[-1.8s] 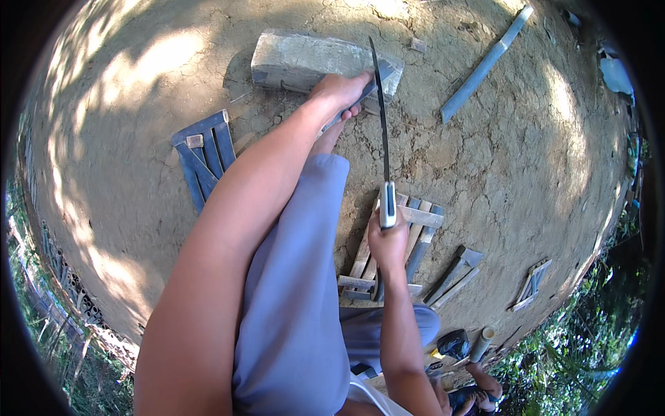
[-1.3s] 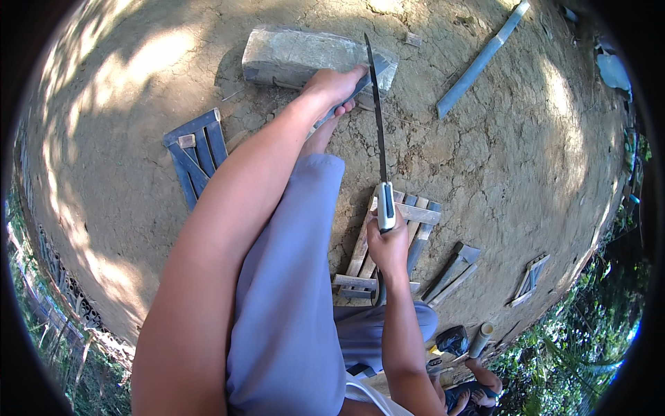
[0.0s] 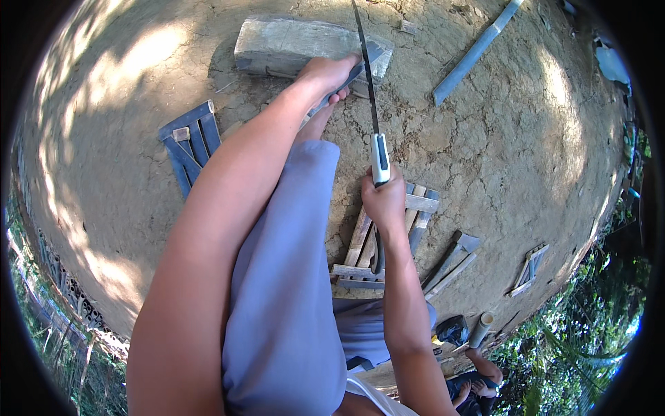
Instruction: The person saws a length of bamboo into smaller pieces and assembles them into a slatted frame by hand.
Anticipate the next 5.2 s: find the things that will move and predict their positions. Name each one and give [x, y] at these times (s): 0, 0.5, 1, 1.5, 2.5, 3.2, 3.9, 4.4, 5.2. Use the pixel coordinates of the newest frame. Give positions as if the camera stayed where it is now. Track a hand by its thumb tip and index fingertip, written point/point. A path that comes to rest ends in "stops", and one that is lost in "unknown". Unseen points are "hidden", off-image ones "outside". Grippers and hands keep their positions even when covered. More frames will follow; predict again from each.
pruning saw with white and black handle: [376, 131] [378, 159] [381, 163] [377, 151] [380, 166] [375, 111] [374, 151] [375, 112] [395, 83]
short dark bamboo slat: [340, 86] [337, 90] [336, 90] [336, 90] [325, 95] [330, 90] [326, 97] [335, 88] [338, 43]
left hand: [358, 58]/[347, 87] [356, 58]/[344, 88] [355, 56]/[346, 87] [356, 56]/[344, 87] [331, 82]/[323, 111] [332, 82]/[322, 114] [330, 90]/[321, 99] [337, 85]/[324, 106] [343, 54]/[340, 36]
right hand: [369, 185]/[370, 178] [371, 197]/[372, 192] [371, 199]/[377, 196] [370, 192]/[387, 175] [372, 202]/[389, 186] [370, 160]/[385, 145] [364, 188]/[383, 171] [367, 150]/[386, 138] [376, 121]/[396, 111]

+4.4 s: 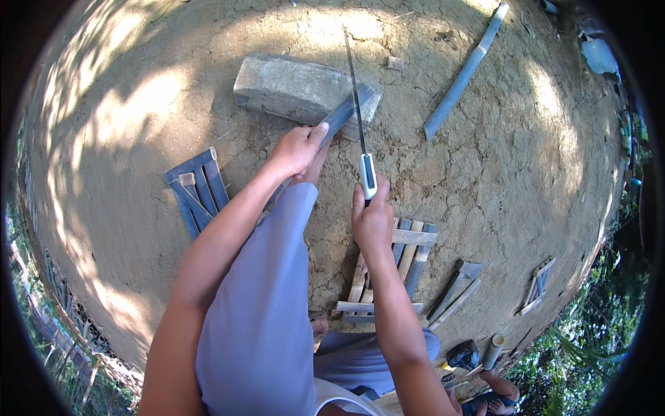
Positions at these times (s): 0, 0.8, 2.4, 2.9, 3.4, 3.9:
pruning saw with white and black handle: [365, 151] [380, 121] [384, 160] [435, 209] [478, 271] [491, 239]
short dark bamboo slat: [325, 129] [323, 86] [317, 84] [313, 87] [299, 121] [288, 113]
weathered wooden block: [306, 90] [306, 90] [309, 96] [317, 110] [314, 151] [327, 143]
left hand: [326, 127]/[316, 147] [329, 97]/[325, 79] [286, 109]/[331, 58] [300, 129]/[319, 63] [326, 150]/[289, 97] [306, 124]/[282, 103]
right hand: [359, 189]/[376, 175] [364, 161]/[383, 149] [363, 198]/[385, 188] [407, 248]/[427, 235] [438, 308]/[445, 286] [443, 285]/[447, 255]

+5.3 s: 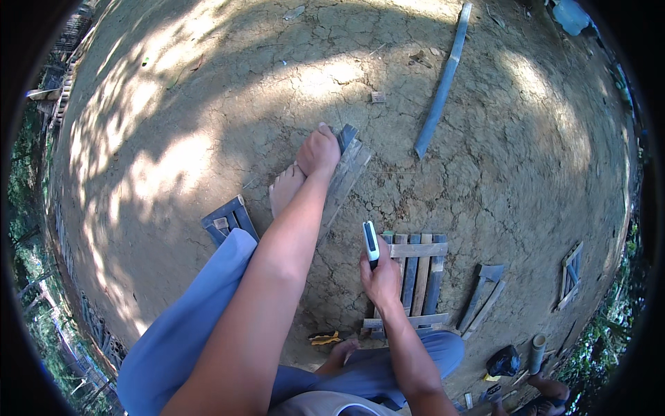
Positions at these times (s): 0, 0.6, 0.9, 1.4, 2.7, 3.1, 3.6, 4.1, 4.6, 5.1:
pruning saw with white and black handle: [367, 218] [369, 246] [358, 199] [365, 249] [352, 197] [356, 203] [364, 249] [355, 209] [364, 240] [364, 275]
short dark bamboo slat: [335, 154] [334, 159] [342, 158] [340, 158] [346, 159] [348, 160] [339, 160] [345, 161] [343, 160] [340, 159]
left hand: [323, 124]/[325, 142] [314, 132]/[317, 150] [316, 137]/[318, 156] [314, 138]/[316, 152] [317, 141]/[319, 156] [316, 139]/[320, 157] [314, 137]/[315, 149] [317, 141]/[319, 152] [315, 139]/[316, 153] [314, 137]/[317, 147]
right hand: [367, 256]/[376, 237] [370, 273]/[373, 263] [364, 237]/[367, 232] [366, 266]/[371, 262] [360, 241]/[365, 234] [358, 245]/[363, 236] [361, 266]/[366, 258] [361, 242]/[365, 235] [364, 262]/[368, 253] [369, 296]/[371, 287]

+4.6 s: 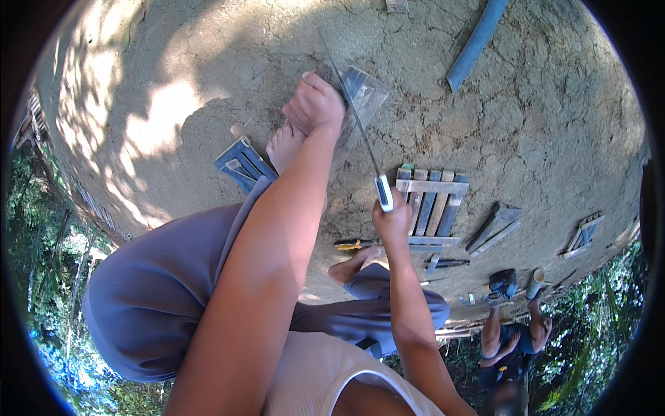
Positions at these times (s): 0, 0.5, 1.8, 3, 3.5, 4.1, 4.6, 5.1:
pruning saw with white and black handle: [378, 173] [379, 202] [378, 162] [382, 182] [382, 172] stops
short dark bamboo slat: [348, 89] [343, 91] [350, 89] [332, 81] [325, 58] [320, 41] [334, 59] [341, 74]
left hand: [307, 74]/[313, 80] [305, 73]/[312, 75] [308, 73]/[318, 83] [299, 67]/[304, 77] [290, 49]/[289, 54] [290, 37]/[290, 44] [295, 53]/[302, 63] [302, 65]/[314, 78]
right hand: [377, 197]/[382, 188] [382, 224]/[384, 215] [378, 197]/[381, 189] [386, 207]/[388, 200] [380, 193]/[386, 184] [382, 189]/[389, 178] [385, 201]/[391, 191] [381, 194]/[384, 187]

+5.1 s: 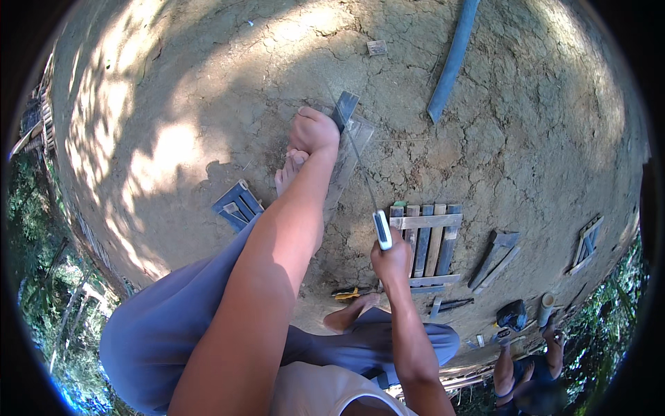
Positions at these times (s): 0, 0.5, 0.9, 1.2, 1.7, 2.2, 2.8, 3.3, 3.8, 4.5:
pruning saw with white and black handle: [376, 208] [363, 155] [373, 179] [375, 187] [410, 206] [531, 284] [540, 288] [504, 321] stops
short dark bamboo slat: [340, 116] [348, 120] [350, 122] [347, 120] [341, 116] [304, 77] [320, 149] [450, 254] [416, 235] [390, 224]
left hand: [305, 106]/[315, 121] [309, 111]/[319, 126] [307, 110]/[316, 124] [306, 109]/[315, 123] [302, 103]/[309, 117] [303, 68]/[290, 72] [351, 141]/[334, 126] [430, 257]/[416, 239] [383, 227]/[373, 206] [372, 201]/[366, 195]
right hand: [380, 233]/[382, 225] [374, 211]/[379, 207] [375, 223]/[380, 220] [383, 244]/[385, 239] [400, 234]/[410, 229] [524, 297]/[535, 292] [534, 296]/[541, 291] [429, 275]/[447, 258] [412, 250]/[422, 234] [385, 248]/[393, 233]

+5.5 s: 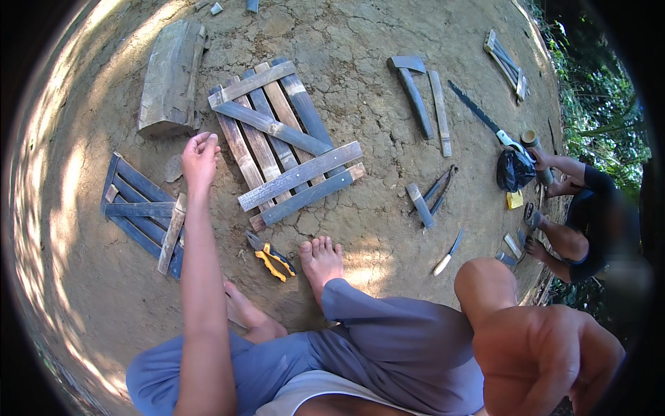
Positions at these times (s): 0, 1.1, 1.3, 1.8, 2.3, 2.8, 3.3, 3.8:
long bamboo strip: [253, 5] outside outside [446, 120] [486, 156] hidden hidden hidden
left hand: [212, 135]/[207, 133] [189, 84]/[157, 68] [188, 87]/[158, 70] [176, 79]/[147, 65] [213, 19]/[202, 42] unknown

